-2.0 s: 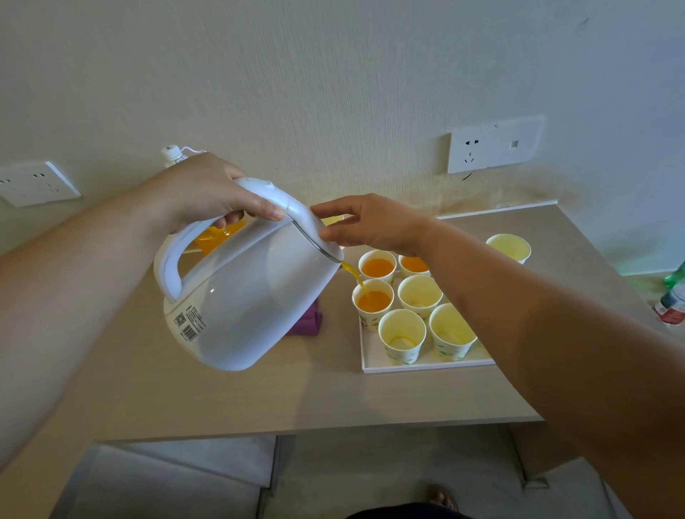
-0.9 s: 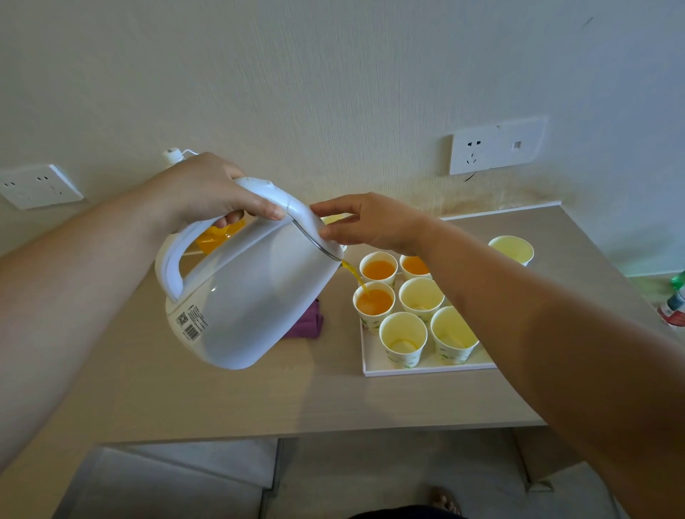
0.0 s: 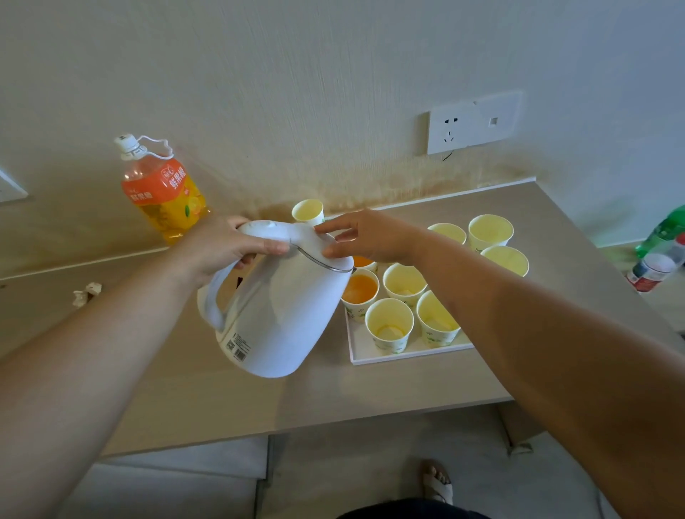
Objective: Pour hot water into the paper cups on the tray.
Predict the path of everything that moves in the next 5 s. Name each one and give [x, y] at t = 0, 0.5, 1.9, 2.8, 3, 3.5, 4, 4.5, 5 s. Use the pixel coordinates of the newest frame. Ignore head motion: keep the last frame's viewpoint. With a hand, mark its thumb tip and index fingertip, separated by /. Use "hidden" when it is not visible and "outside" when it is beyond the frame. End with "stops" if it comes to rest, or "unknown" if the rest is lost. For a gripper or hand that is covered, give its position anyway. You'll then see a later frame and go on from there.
white electric kettle: [281, 297] [280, 285] [326, 277] [315, 271] [312, 271] [312, 267] [309, 262] stops
left hand: [289, 248]/[271, 244] [298, 230]/[264, 223] [361, 216]/[328, 212] [365, 201]/[325, 198] [363, 199]/[321, 198] [364, 195]/[322, 195] [364, 190]/[322, 189] [362, 188]/[321, 186] [360, 184]/[317, 182]
right hand: [324, 253]/[313, 230] [333, 228]/[323, 204] [381, 231]/[367, 209] [382, 224]/[367, 204] [379, 224]/[364, 203] [381, 219]/[367, 199] [378, 215]/[364, 194] [377, 214]/[363, 192] [378, 210]/[364, 188]

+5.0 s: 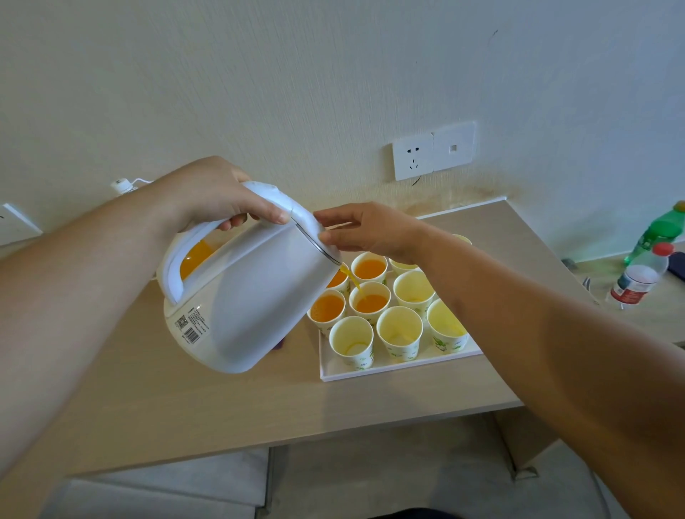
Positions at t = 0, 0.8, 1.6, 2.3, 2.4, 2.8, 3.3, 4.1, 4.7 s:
white electric kettle: [254, 281] [252, 277] [253, 274] [255, 271] [255, 271] [261, 277] [278, 293] [255, 325] [262, 352]
left hand: [293, 217]/[257, 216] [293, 213]/[259, 213] [295, 211]/[258, 210] [296, 209]/[262, 209] [298, 209]/[262, 208] [300, 215]/[267, 213] [302, 236]/[277, 236] [268, 282]/[235, 278] [291, 297]/[263, 293]
right hand: [320, 237]/[313, 218] [320, 234]/[314, 214] [321, 231]/[315, 211] [322, 229]/[316, 211] [323, 230]/[316, 213] [325, 235]/[320, 217] [330, 249]/[324, 231] [298, 285]/[294, 258] [322, 314]/[314, 289]

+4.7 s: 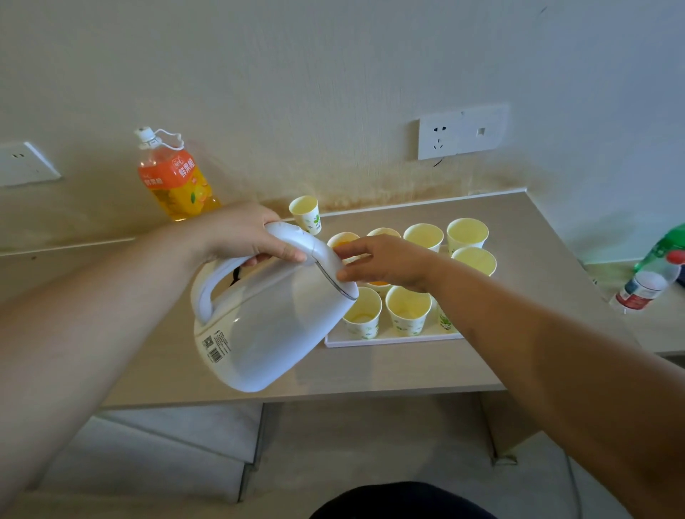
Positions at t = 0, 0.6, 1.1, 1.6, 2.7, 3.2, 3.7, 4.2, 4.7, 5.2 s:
white electric kettle: [276, 307] [268, 302] [260, 296] [255, 294] [256, 287] [253, 286] [248, 283] [245, 280] [244, 277] [243, 272]
left hand: [310, 256]/[282, 250] [311, 255]/[287, 245] [307, 251]/[282, 240] [304, 248]/[275, 237] [306, 244]/[276, 232] [307, 245]/[277, 231] [304, 238]/[273, 227] [302, 236]/[266, 222] [302, 236]/[269, 221] [303, 233]/[269, 217]
right hand: [337, 278]/[330, 254] [338, 277]/[331, 255] [333, 277]/[327, 250] [330, 271]/[325, 244] [332, 268]/[324, 241] [332, 266]/[325, 239] [326, 264]/[320, 236] [326, 261]/[318, 231] stops

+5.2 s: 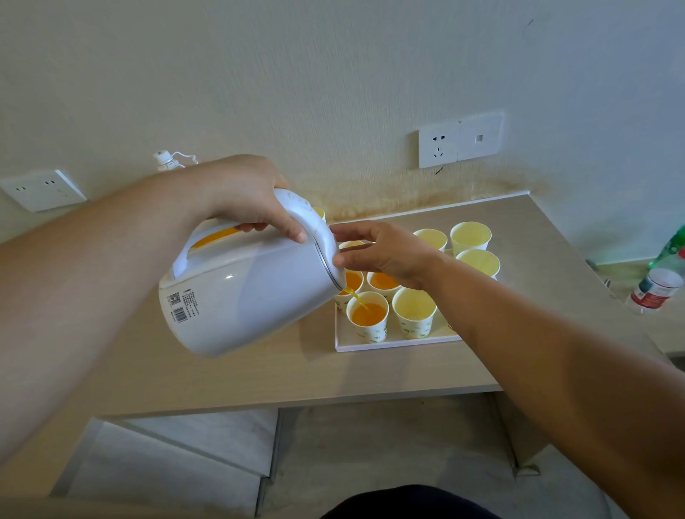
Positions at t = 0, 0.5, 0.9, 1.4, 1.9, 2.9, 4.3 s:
white electric kettle: [255, 277] [254, 273] [253, 271] [251, 271] [250, 268] [269, 277] [335, 276]
left hand: [309, 239]/[277, 225] [310, 238]/[282, 223] [308, 237]/[282, 221] [307, 239]/[279, 223] [308, 236]/[280, 220] [321, 241]/[291, 227] [388, 224]/[362, 216]
right hand: [334, 261]/[325, 233] [334, 260]/[326, 232] [334, 260]/[327, 231] [332, 260]/[326, 231] [332, 257]/[328, 229] [341, 265]/[335, 237] [411, 255]/[397, 235]

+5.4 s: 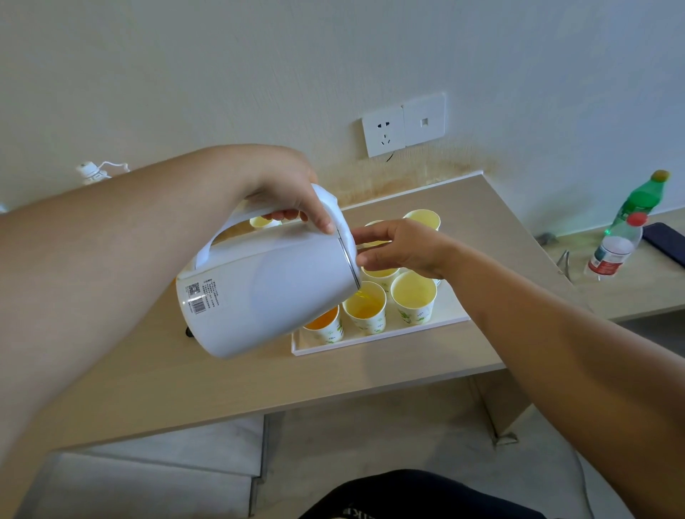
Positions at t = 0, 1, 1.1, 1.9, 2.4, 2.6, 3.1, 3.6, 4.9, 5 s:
white electric kettle: [271, 278] [258, 267] [258, 267] [270, 270] [273, 273] [273, 273] [275, 272] [279, 272] [228, 280] [197, 286]
left hand: [335, 231]/[307, 219] [328, 226]/[296, 211] [329, 225]/[297, 210] [345, 233]/[315, 214] [349, 238]/[319, 220] [350, 237]/[319, 219] [354, 237]/[324, 219] [363, 237]/[332, 219] [223, 216]/[197, 218] [155, 227]/[157, 219]
right hand: [355, 262]/[341, 237] [344, 259]/[331, 231] [344, 260]/[331, 232] [358, 269]/[347, 237] [360, 272]/[347, 241] [363, 274]/[348, 242] [364, 274]/[350, 242] [367, 275]/[351, 246] [271, 203]/[261, 189] [224, 207]/[214, 187]

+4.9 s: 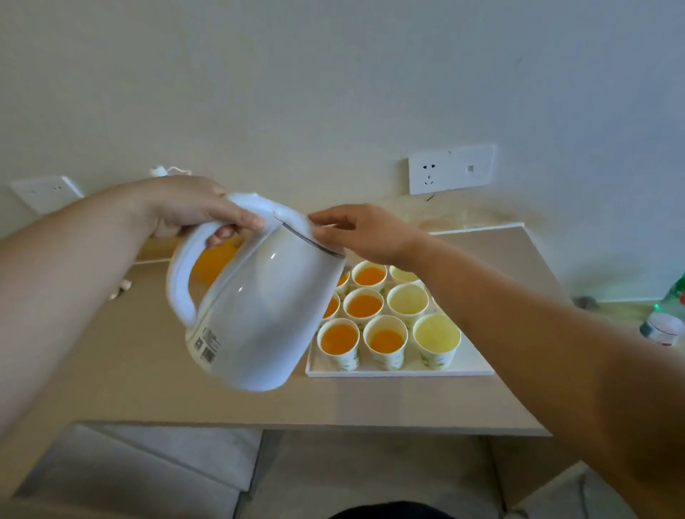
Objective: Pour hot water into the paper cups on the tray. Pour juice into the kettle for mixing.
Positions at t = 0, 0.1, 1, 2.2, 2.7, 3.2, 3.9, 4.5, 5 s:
white electric kettle: [262, 294] [233, 295] [211, 243] [227, 243] [238, 247] [225, 251] stops
large orange juice bottle: [181, 219] [181, 219] [181, 219] [181, 219] [181, 219] [181, 219] [180, 222] [141, 262] [127, 303]
left hand: [271, 238]/[245, 233] [212, 240]/[211, 229] [183, 234]/[186, 222] [221, 232]/[225, 221] [230, 236]/[230, 225] [191, 223]/[190, 207] [183, 198]/[166, 194] [130, 257]/[120, 234] [133, 289]/[114, 277]
right hand: [313, 229]/[306, 214] [270, 227]/[264, 207] [230, 219]/[225, 206] [261, 214]/[267, 200] [257, 245]/[264, 249] [254, 236]/[261, 245] [141, 175]/[162, 166] [87, 215]/[112, 202] [33, 255]/[91, 245]

